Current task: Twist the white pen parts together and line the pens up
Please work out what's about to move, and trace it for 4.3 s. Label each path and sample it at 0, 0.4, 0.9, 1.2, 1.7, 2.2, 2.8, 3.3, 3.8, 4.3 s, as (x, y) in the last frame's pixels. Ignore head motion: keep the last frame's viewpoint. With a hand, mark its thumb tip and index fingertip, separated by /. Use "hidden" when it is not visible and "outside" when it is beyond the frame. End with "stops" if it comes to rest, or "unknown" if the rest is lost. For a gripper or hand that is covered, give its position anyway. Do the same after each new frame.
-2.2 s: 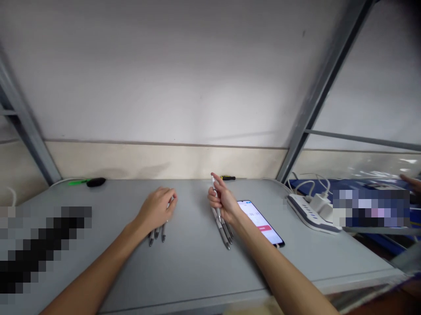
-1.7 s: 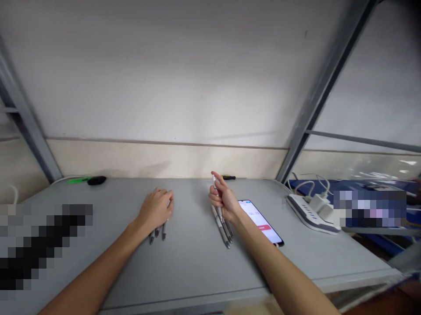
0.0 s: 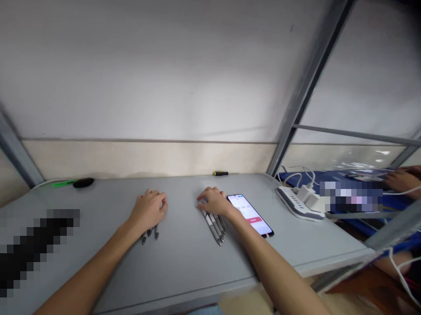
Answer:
white and grey pen: (157, 229) (157, 229) (160, 220) (167, 217) (185, 200) (185, 195) (183, 195) (183, 195) (185, 197) (185, 198)
left hand: (165, 203)/(165, 207) (165, 204)/(164, 208) (166, 209)/(169, 207) (171, 210)/(175, 206) (182, 203)/(183, 205) (174, 196)/(175, 202) (173, 196)/(171, 205) (176, 199)/(174, 205) (176, 200)/(178, 203) (177, 201)/(180, 203)
right hand: (199, 208)/(198, 203) (201, 207)/(199, 202) (203, 194)/(202, 193) (198, 198)/(195, 190) (192, 193)/(193, 196) (194, 187)/(197, 202) (191, 195)/(188, 191) (192, 197)/(192, 198) stops

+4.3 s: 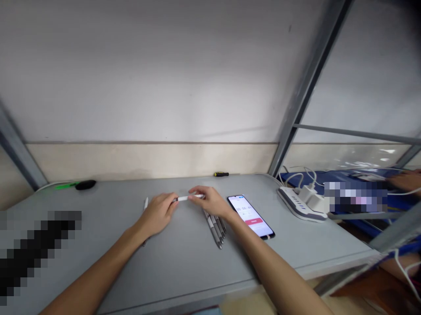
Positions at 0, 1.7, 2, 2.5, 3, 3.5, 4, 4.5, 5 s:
right hand: (192, 198)/(191, 198) (201, 192)/(196, 189) (197, 195)/(192, 192) (192, 198)/(190, 198) (192, 199)/(191, 190) (194, 196)/(195, 196) (194, 193)/(197, 200) (194, 198)/(196, 196) (195, 192)/(198, 201)

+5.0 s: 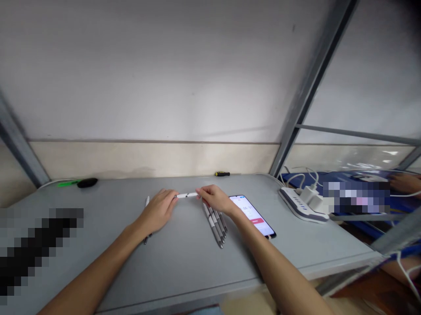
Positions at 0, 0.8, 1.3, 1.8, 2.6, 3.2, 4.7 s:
white and grey pen: (187, 195) (188, 197) (212, 189) (215, 189) (214, 192) (213, 192) (207, 225)
white and grey pen: hidden hidden (151, 231) (151, 231) (151, 231) (151, 231) (157, 217)
left hand: (177, 198)/(180, 201) (172, 199)/(176, 205) (175, 194)/(175, 202) (168, 197)/(167, 199) (160, 201)/(159, 198) (160, 203)/(158, 200) (164, 205)/(164, 203)
right hand: (196, 191)/(199, 200) (196, 193)/(198, 203) (211, 174)/(207, 177) (215, 172)/(214, 168) (211, 174)/(210, 171) (211, 174)/(210, 171) (196, 210)/(197, 204)

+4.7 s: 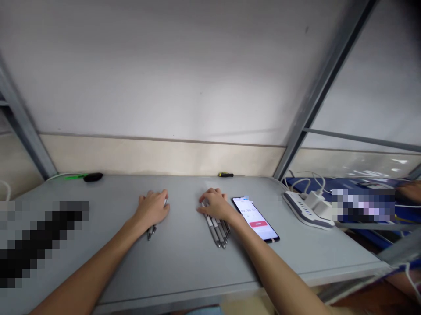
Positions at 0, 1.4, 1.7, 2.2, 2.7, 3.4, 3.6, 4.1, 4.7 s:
white and grey pen: (160, 214) (182, 200) (189, 191) (189, 191) (191, 192) (189, 191) (189, 192) stops
left hand: (167, 203)/(168, 200) (185, 200)/(188, 200) (181, 195)/(182, 196) (180, 193)/(182, 194) (175, 196)/(178, 203) (176, 194)/(178, 200) (179, 194)/(179, 200) (180, 194)/(182, 197) (183, 196)/(183, 198)
right hand: (199, 209)/(200, 203) (194, 196)/(192, 201) (200, 190)/(198, 190) (200, 185)/(199, 198) (201, 185)/(206, 200) (198, 189)/(198, 193) (198, 191)/(199, 192) (199, 190)/(198, 195) (198, 194)/(195, 197)

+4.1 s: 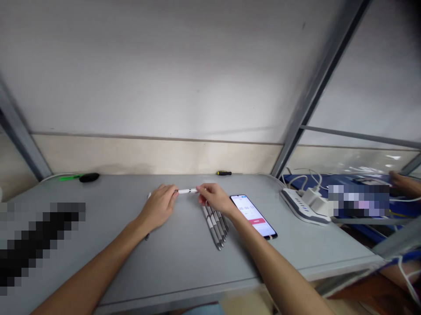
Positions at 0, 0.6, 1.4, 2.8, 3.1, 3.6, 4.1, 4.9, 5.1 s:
white and grey pen: (187, 191) (187, 194) (188, 194) (197, 187) (210, 184) (195, 188) (193, 191) (189, 200) (187, 199)
left hand: (178, 193)/(180, 196) (181, 195)/(181, 197) (182, 196)/(182, 199) (178, 191)/(184, 190) (176, 190)/(182, 189) (179, 193)/(186, 191) (180, 195)/(186, 194) (182, 200)/(183, 205) (183, 200)/(184, 201)
right hand: (197, 189)/(196, 193) (196, 193)/(193, 196) (200, 194)/(196, 195) (203, 190)/(202, 187) (208, 181)/(206, 179) (199, 190)/(196, 189) (198, 193)/(193, 192) (190, 201)/(187, 199) (189, 199)/(186, 202)

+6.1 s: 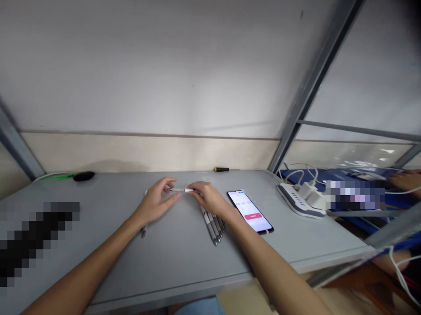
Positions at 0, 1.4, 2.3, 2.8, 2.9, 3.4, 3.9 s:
white and grey pen: (186, 190) (185, 193) (211, 188) (211, 188) (209, 188) (201, 214) (203, 222)
left hand: (177, 192)/(177, 186) (176, 195)/(177, 198) (155, 196)/(151, 191) (156, 198)/(154, 196) stops
right hand: (190, 191)/(186, 192) (189, 194)/(189, 196) (210, 170)/(209, 168) (208, 171)/(207, 170) (206, 172)/(205, 170) (189, 191)/(191, 194) (192, 204)/(193, 202)

